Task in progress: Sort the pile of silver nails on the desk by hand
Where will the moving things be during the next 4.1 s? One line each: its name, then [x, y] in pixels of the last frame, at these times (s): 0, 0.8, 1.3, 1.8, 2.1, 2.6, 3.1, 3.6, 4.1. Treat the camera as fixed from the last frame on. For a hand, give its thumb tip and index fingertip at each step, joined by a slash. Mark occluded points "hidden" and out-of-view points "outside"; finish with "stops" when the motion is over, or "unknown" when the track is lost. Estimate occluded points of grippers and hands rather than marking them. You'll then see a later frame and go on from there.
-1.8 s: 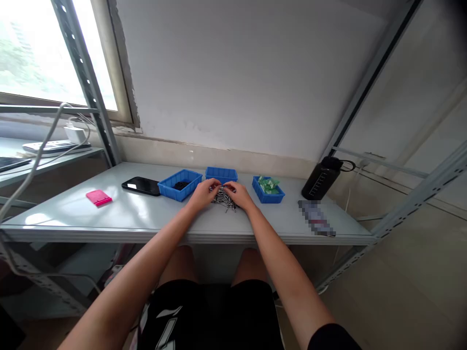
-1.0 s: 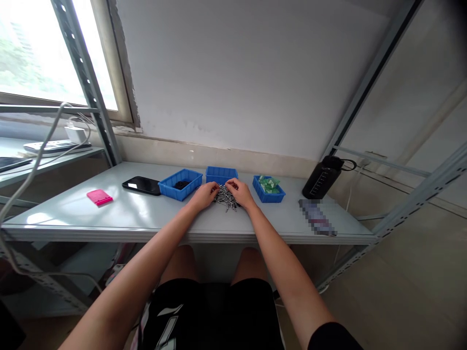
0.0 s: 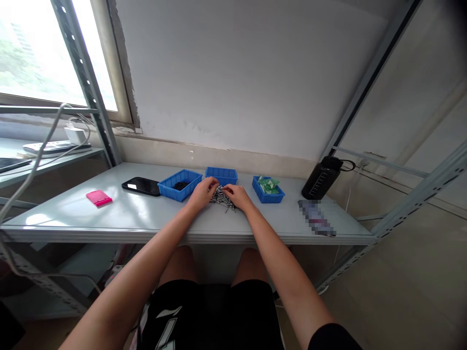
right hand: [223, 191]/[220, 191] [226, 185]/[224, 185] [226, 184]/[224, 184] [226, 186]/[224, 187] [225, 190]/[222, 190] [227, 185]/[225, 186] [228, 185]/[224, 183] [233, 183]/[227, 180] [230, 187]/[229, 177]

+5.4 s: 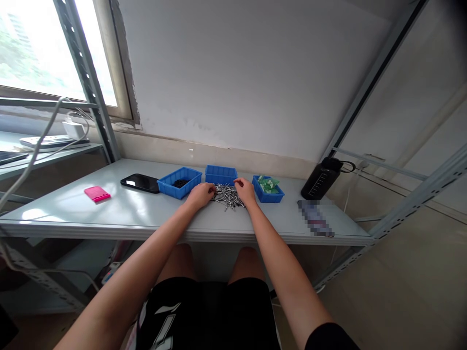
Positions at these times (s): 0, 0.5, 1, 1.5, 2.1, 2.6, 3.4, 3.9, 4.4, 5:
right hand: [237, 183]/[233, 183] [226, 186]/[223, 186] [227, 184]/[224, 186] [226, 186]/[223, 187] [225, 189]/[221, 189] [226, 185]/[222, 185] [227, 185]/[224, 185] [224, 190]/[221, 190] [227, 185]/[225, 186] [226, 183]/[223, 184]

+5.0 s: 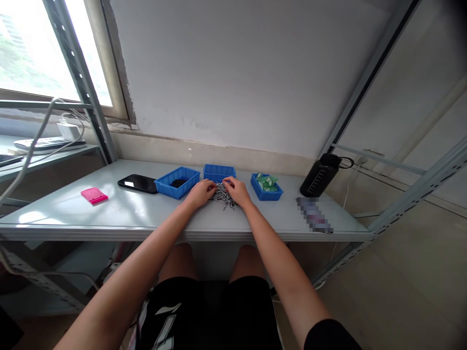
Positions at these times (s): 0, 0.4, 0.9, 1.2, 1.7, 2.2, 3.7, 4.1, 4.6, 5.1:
long silver nail: [220, 184] [219, 183] [218, 185] [219, 182] [220, 173] [217, 169] hidden hidden hidden hidden
right hand: [224, 182]/[221, 182] [223, 185]/[221, 187] [221, 187]/[220, 189] [223, 184]/[221, 186] [226, 174]/[223, 175] [222, 169]/[221, 170] [233, 188]/[230, 185] [232, 188]/[229, 189] [228, 184]/[225, 185] [226, 184]/[221, 184]

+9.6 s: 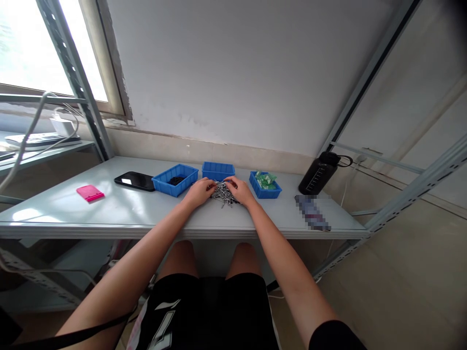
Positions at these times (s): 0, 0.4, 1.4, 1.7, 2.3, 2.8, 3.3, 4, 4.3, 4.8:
left hand: [216, 187]/[216, 189] [215, 187]/[216, 189] [217, 187]/[215, 184] [217, 186]/[215, 184] [214, 190]/[213, 186] [215, 192]/[214, 188] [216, 191]/[214, 188] [212, 186]/[210, 182] [212, 182]/[215, 182] [214, 183]/[217, 183]
right hand: [227, 183]/[223, 182] [228, 184]/[222, 184] [227, 185]/[222, 185] [227, 183]/[221, 184] [225, 175]/[225, 166] [234, 181]/[235, 179] [232, 182]/[233, 180] [233, 181]/[233, 181] [224, 185]/[221, 179] [224, 185]/[220, 186]

